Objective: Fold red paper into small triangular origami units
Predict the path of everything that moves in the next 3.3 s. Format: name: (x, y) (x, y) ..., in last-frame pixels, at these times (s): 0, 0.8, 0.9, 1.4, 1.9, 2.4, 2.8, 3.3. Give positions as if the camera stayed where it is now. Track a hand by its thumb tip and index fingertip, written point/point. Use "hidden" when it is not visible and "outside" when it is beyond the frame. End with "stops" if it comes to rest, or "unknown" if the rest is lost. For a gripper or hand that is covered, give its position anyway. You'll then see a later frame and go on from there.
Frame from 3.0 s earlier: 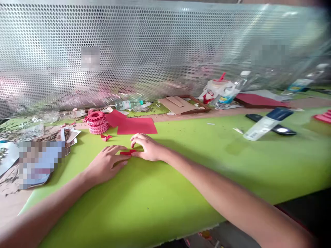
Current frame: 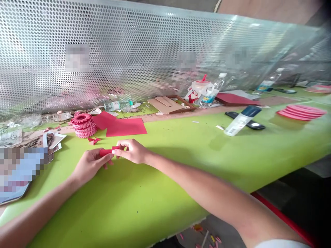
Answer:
small folded red paper piece: (110, 151) (111, 148) (112, 148) (111, 146) (111, 148) (114, 156) (114, 158) (115, 161)
left hand: (115, 154)/(113, 157) (112, 154)/(110, 157) (112, 153)/(110, 156) (110, 148)/(108, 158) (110, 149)/(106, 159) (113, 154)/(112, 162) (113, 155)/(111, 164) (113, 155)/(110, 166)

